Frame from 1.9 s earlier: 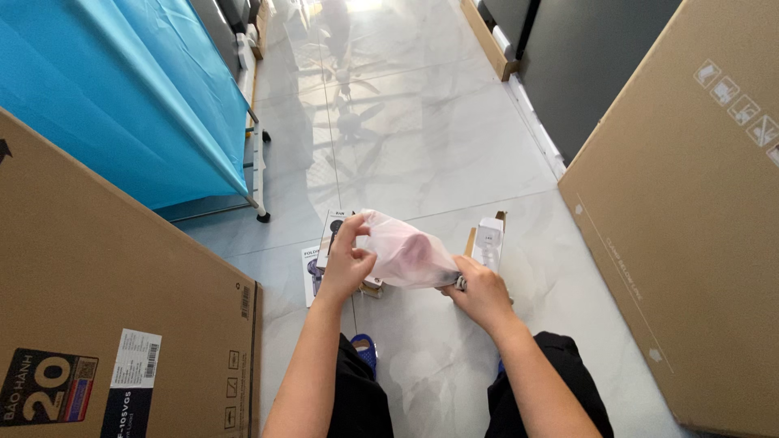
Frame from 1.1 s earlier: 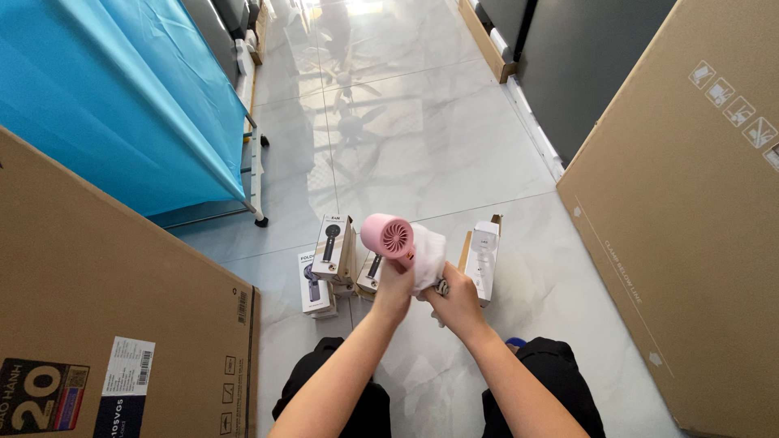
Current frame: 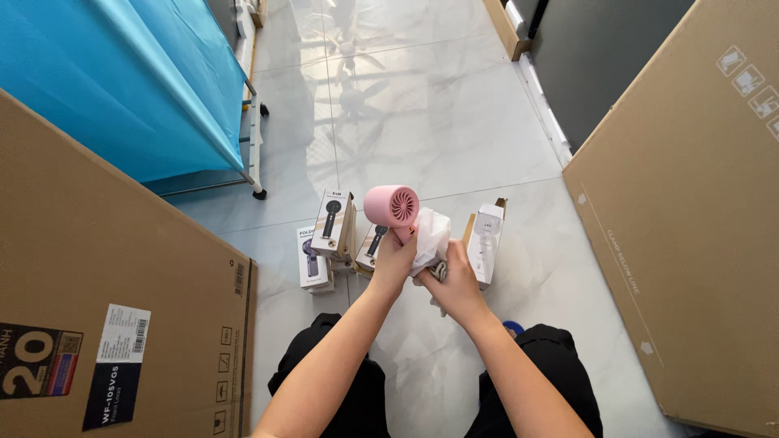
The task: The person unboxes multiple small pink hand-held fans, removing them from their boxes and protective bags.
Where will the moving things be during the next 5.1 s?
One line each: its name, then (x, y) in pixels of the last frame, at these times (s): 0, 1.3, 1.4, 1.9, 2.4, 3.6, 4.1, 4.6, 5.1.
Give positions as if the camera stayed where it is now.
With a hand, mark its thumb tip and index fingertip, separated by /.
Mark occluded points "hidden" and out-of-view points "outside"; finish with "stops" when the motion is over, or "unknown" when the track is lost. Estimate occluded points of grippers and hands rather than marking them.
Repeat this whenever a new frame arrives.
pink hand-held fan: (397, 218) (431, 252) (439, 250) (427, 226) (415, 224) (424, 220) (443, 236) (464, 224) (438, 247)
translucent white plastic bag: (430, 238) (429, 275) (423, 287) (433, 283) (412, 290) (423, 285) (424, 301) (426, 270) (413, 284)
grey wiping cloth: (436, 273) (432, 227) (444, 221) (453, 232) (425, 253) (427, 225) (470, 272) (476, 263) (464, 278)
left hand: (418, 229)/(420, 224) (432, 262)/(420, 251) (431, 269)/(420, 257) (434, 247)/(433, 234) (405, 225)/(403, 222) (399, 236)/(410, 200) (438, 253)/(431, 211) (412, 259)/(428, 223) (419, 254)/(414, 248)
right hand: (419, 267)/(431, 249) (434, 241)/(432, 235) (457, 227)/(455, 219) (455, 227)/(427, 225) (419, 264)/(423, 266) (420, 249)/(420, 233) (471, 231)/(475, 200) (482, 215)/(473, 218) (446, 247)/(449, 221)

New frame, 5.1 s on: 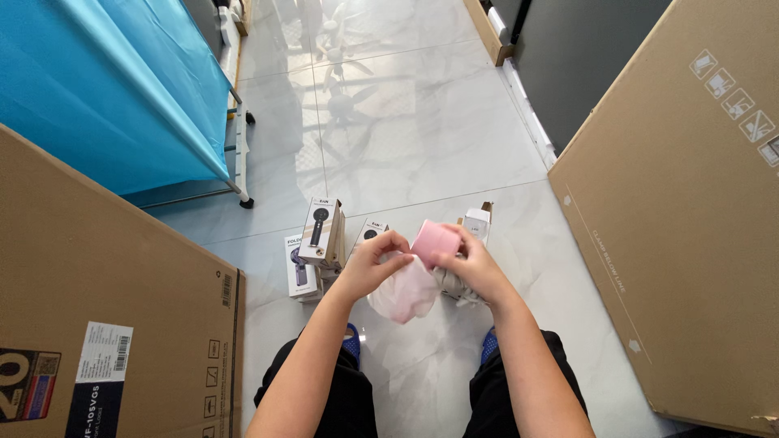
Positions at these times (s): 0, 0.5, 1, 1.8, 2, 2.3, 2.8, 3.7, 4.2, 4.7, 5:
pink hand-held fan: (428, 252) (421, 291) (414, 278) (410, 268) (408, 270) (400, 265) (408, 264) (415, 253) (478, 219) (475, 223) (473, 223)
translucent white plastic bag: (404, 290) (395, 311) (397, 290) (415, 277) (411, 272) (402, 269) (404, 268) (419, 240) (483, 213) stops
grey wiping cloth: (455, 282) (446, 297) (437, 290) (462, 280) (468, 279) (462, 283) (454, 294) (426, 290) (471, 263) (476, 268) (479, 267)
left hand: (410, 259)/(405, 254) (414, 271)/(418, 266) (405, 233)/(405, 219) (420, 258)/(416, 234) (417, 262)/(415, 235) (394, 242)/(396, 222) (401, 247)/(400, 225) (402, 233)/(412, 229) (421, 260)/(420, 247) (407, 236)/(411, 241) (401, 226)/(410, 235)
right hand: (437, 252)/(440, 225) (423, 304)/(411, 264) (415, 291)/(414, 255) (458, 241)/(457, 248) (453, 266)/(454, 261) (443, 287)/(444, 282) (440, 289)/(442, 284) (406, 275)/(424, 244) (485, 223)/(496, 205) (492, 224)/(490, 203) (486, 226)/(482, 211)

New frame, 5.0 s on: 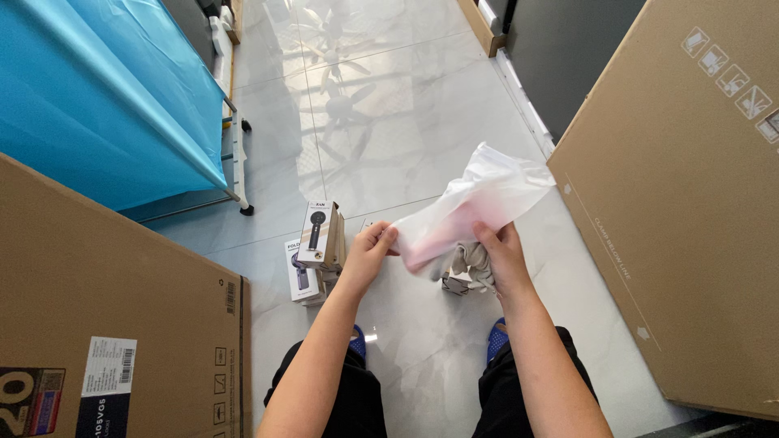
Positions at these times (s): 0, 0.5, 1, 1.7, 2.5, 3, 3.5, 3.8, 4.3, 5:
pink hand-held fan: (465, 220) (517, 198) (565, 197) (483, 238) (433, 257) (440, 254) (440, 255) (443, 253) stops
translucent white plastic bag: (472, 211) (522, 184) (569, 186) (476, 228) (431, 249) (438, 249) (439, 250) (441, 248) stops
grey wiping cloth: (473, 264) (501, 240) (540, 237) (499, 272) (461, 283) (467, 281) stops
small white fan box: (461, 235) (461, 235) (485, 197) (477, 203) (315, 279) (259, 297) (238, 335) (285, 322) (251, 347) (286, 340)
left hand: (394, 227)/(403, 235) (457, 239)/(438, 222) (475, 264)/(454, 222) (415, 233)/(411, 201) (360, 219)/(371, 220) (374, 235)/(360, 195) (391, 261)/(368, 209) (381, 254)/(373, 217) (385, 258)/(380, 223) (394, 267)/(387, 220)
right hand: (478, 223)/(474, 207) (508, 204)/(531, 192) (552, 203)/(583, 190) (499, 230)/(494, 210) (454, 248)/(436, 233) (462, 245)/(438, 231) (463, 246)/(440, 234) (461, 247)/(439, 232) (461, 244)/(444, 227) (453, 244)/(447, 224)

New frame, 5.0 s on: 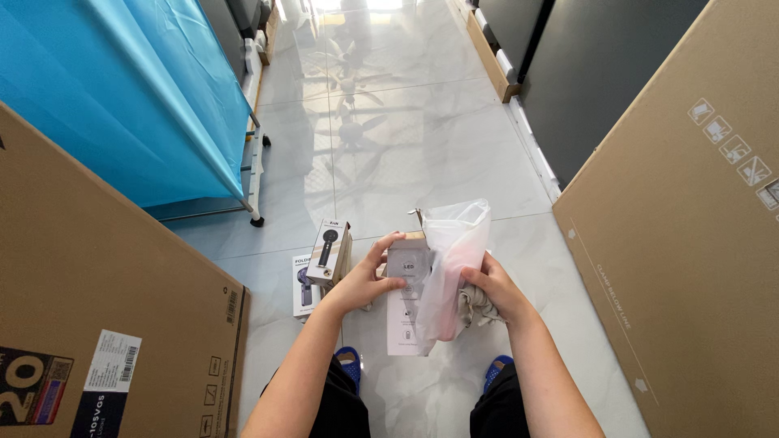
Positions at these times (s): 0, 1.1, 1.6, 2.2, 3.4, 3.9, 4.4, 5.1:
pink hand-held fan: (456, 273) (537, 234) (500, 239) (488, 235) (458, 256) (441, 255) (427, 247) (407, 236)
translucent white plastic bag: (452, 268) (545, 230) (505, 232) (500, 230) (473, 245) (448, 243) (433, 257) (408, 239)
grey wiping cloth: (477, 304) (530, 275) (497, 273) (484, 276) (476, 299) hidden hidden (455, 296)
small white fan box: (409, 296) (402, 278) (401, 285) (399, 284) (398, 277) (417, 272) (414, 272) (403, 257)
left hand: (406, 286)/(403, 239) (414, 288)/(424, 265) (432, 308)/(450, 297) (433, 302)/(451, 293) (429, 292)/(449, 278) (432, 288)/(425, 248) (422, 285)/(415, 248) (415, 266)/(391, 225)
right hand: (464, 269)/(458, 250) (571, 240)/(537, 227) (528, 237)/(510, 236) (498, 243)/(497, 235) (460, 265)/(466, 252) (447, 270)/(450, 254) (426, 292)/(429, 268) (445, 284)/(446, 279)

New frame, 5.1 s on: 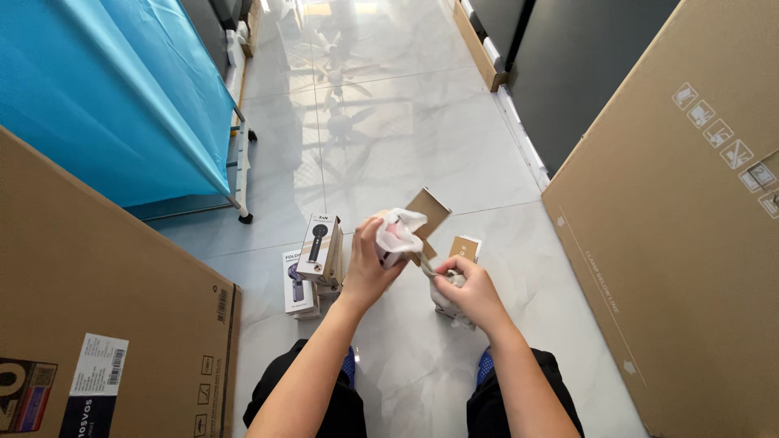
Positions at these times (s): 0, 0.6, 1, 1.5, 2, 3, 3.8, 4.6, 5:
pink hand-held fan: (397, 231) (405, 243) (410, 251) hidden hidden hidden hidden hidden hidden
translucent white plastic bag: (398, 234) (401, 232) (401, 249) (383, 256) hidden hidden hidden hidden hidden
grey wiping cloth: (447, 290) (444, 292) hidden hidden hidden hidden hidden (434, 297) (432, 297)
small white fan box: (393, 252) (412, 285) (419, 274) (411, 269) (412, 277) (407, 280) (403, 274) (410, 281) (409, 283)
left hand: (406, 261)/(380, 221) (408, 280)/(377, 217) (409, 276)/(399, 229) (390, 254)/(393, 244) (402, 287)/(406, 271) (394, 277)/(398, 268) (392, 267)/(395, 240) (390, 279)/(405, 251) (398, 278)/(413, 261)
right hand: (436, 278)/(438, 273) (420, 286)/(439, 236) (412, 296)/(436, 248) (415, 299)/(432, 251) (417, 309)/(427, 259) (415, 310)/(425, 263) (408, 309)/(424, 261) stops

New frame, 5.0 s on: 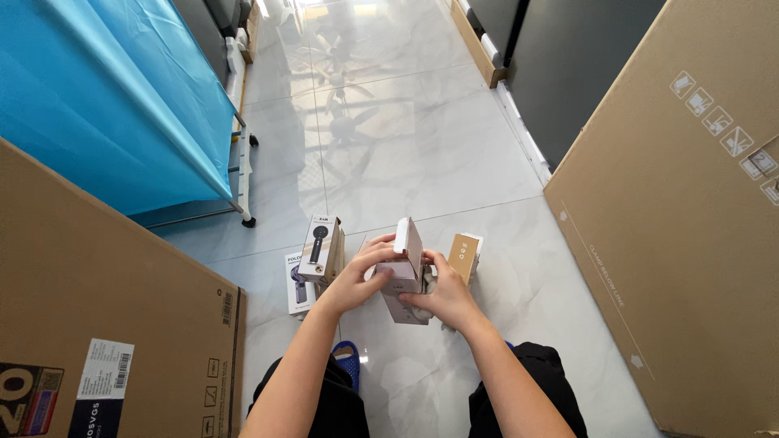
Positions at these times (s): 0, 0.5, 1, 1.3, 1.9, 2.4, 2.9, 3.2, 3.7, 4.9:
grey wiping cloth: (427, 292) (426, 288) (424, 304) (424, 303) (432, 303) (434, 306) (441, 307) (440, 307) (437, 307) (455, 286)
small white fan box: (403, 279) (403, 278) (396, 295) (397, 297) (402, 295) (402, 297) (409, 293) (406, 288) (404, 288) (430, 260)
left hand: (391, 274)/(406, 256) (390, 259)/(375, 215) (382, 261)/(382, 221) (384, 268)/(401, 244) (372, 262)/(395, 246) (376, 259)/(394, 248) (406, 280)/(401, 248) (404, 272)/(401, 248) (404, 272)/(404, 246) (427, 283)/(409, 229)
right hand: (399, 301)/(419, 253) (400, 300)/(419, 252) (398, 316)/(405, 265) (399, 317)/(406, 265) (403, 302)/(414, 257) (405, 307)/(413, 261) (414, 293)/(418, 256) (416, 289)/(422, 252) (414, 289)/(421, 252) (437, 259)/(455, 224)

